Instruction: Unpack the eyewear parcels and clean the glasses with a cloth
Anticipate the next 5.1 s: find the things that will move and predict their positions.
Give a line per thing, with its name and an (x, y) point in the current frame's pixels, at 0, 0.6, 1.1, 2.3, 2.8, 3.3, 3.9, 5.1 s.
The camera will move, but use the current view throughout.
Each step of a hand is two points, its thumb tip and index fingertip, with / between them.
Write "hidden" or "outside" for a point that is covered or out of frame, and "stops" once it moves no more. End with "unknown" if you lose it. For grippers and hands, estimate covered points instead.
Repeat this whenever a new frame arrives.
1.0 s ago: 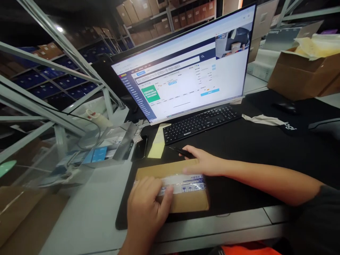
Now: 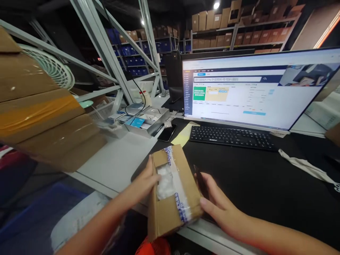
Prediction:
small brown cardboard box: (171, 191) (164, 167) (165, 165) (162, 176) (163, 171) (164, 167) (166, 174) (161, 181)
black utility knife: (200, 181) (203, 172) (213, 154) (203, 154) (220, 150) (288, 156) (291, 159) (291, 159)
clear plastic padding: (165, 181) (165, 168) (166, 158) (163, 166) (161, 165) (159, 163) (162, 166) (171, 210)
left hand: (158, 172)/(158, 152) (173, 148)/(186, 143) (162, 166)/(163, 166) (149, 193)/(149, 201) unknown
right hand: (199, 201)/(194, 179) (211, 172)/(202, 167) (203, 169)/(195, 164) (193, 158)/(199, 140) (220, 163)/(219, 148) (292, 152)/(298, 153) (202, 172)/(192, 164) (177, 177)/(176, 178)

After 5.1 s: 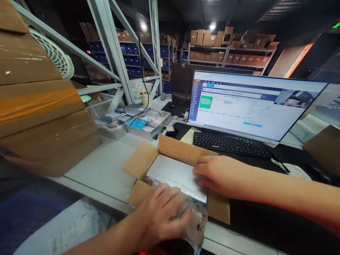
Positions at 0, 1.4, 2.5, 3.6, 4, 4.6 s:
small brown cardboard box: (178, 186) (180, 184) (95, 140) (98, 145) stops
clear plastic padding: (190, 216) (179, 181) (109, 131) (100, 138) stops
box sleeve printed with glasses: (175, 177) hidden (241, 186) (222, 183) (206, 176) (209, 178)
left hand: (184, 222)/(190, 211) (186, 227)/(184, 199) (114, 140)/(115, 131) (224, 199)/(217, 170) (229, 207)/(237, 192) (223, 209)/(227, 170)

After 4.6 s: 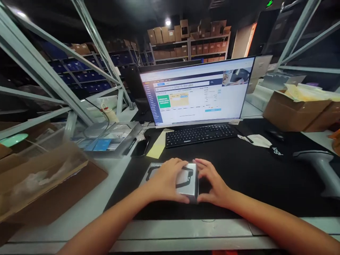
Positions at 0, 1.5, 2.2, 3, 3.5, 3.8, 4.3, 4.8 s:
box sleeve printed with glasses: (171, 181) (176, 191) (160, 173) (140, 174) (134, 160) (143, 153) (135, 156) (131, 158)
white inner box tray: (197, 183) (199, 199) (235, 182) (225, 160) (226, 154) (211, 171) (197, 181) (195, 180)
left hand: (189, 207)/(190, 165) (171, 210)/(184, 172) (145, 189)/(150, 161) (130, 191)/(108, 164) (142, 168)/(118, 146) (147, 157)/(127, 140) (132, 163)/(128, 137) (160, 191)/(152, 174)
right hand: (197, 206)/(197, 179) (203, 195)/(199, 199) (258, 197)/(258, 173) (244, 158)/(244, 146) (241, 161)/(244, 138) (239, 184)/(224, 193) (238, 221)/(228, 235) (222, 155)/(217, 140)

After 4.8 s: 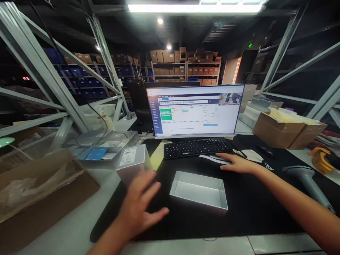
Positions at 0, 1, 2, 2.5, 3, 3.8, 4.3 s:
white inner box tray: (199, 191) (200, 191) (189, 192) (184, 188) (179, 167) (184, 164) (184, 164)
white paper leaflet packet: (214, 159) (212, 164) (185, 191) (191, 165) stops
black zippered glasses case: (215, 166) (215, 166) (219, 167) (220, 168) (216, 158) (188, 185) (203, 173)
left hand: (163, 203)/(160, 183) (179, 201)/(184, 204) (179, 201)/(180, 203) (175, 200)/(177, 203) (173, 179)/(175, 180) (184, 205)/(178, 169) (198, 186)/(190, 160)
right hand: (221, 168)/(215, 153) (222, 175)/(215, 162) (207, 192)/(197, 173) (224, 176)/(218, 161) (225, 168)/(219, 157) (204, 183)/(203, 183) (218, 176)/(217, 178)

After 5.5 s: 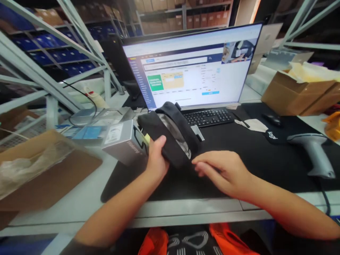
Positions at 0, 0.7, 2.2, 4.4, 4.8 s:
black zippered glasses case: (170, 135) (160, 161) hidden (183, 165) (183, 165)
gray drawstring pouch: hidden (167, 169) (191, 177) (180, 156) (189, 156)
red-framed sunglasses: hidden hidden (190, 189) (242, 103) (202, 134)
right hand: (193, 167)/(189, 166) (183, 168)/(173, 163) (183, 157)/(181, 156) (254, 89)/(249, 90) (209, 115)/(209, 119)

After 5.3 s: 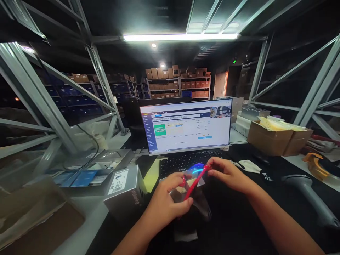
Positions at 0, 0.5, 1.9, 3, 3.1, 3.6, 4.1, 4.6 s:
red-framed sunglasses: (194, 178) (184, 176) (191, 178) (182, 168) (177, 171) (191, 175) (196, 168) (196, 174)
white cleaning cloth: (250, 166) (250, 166) (245, 165) (204, 163) (188, 179) (189, 198) (191, 183) (202, 182)
left hand: (192, 200)/(189, 194) (179, 172)/(181, 172) (186, 186)/(190, 176) (178, 180)/(176, 165) (176, 181)/(172, 162) (191, 196)/(182, 172) (190, 190)/(187, 170) (191, 192)/(192, 171)
right hand: (206, 172)/(207, 173) (197, 190)/(194, 192) (242, 163)/(244, 161) (211, 154)/(208, 163) (196, 169)/(196, 179) (189, 190)/(209, 200) (197, 172)/(212, 183) (204, 167)/(219, 174)

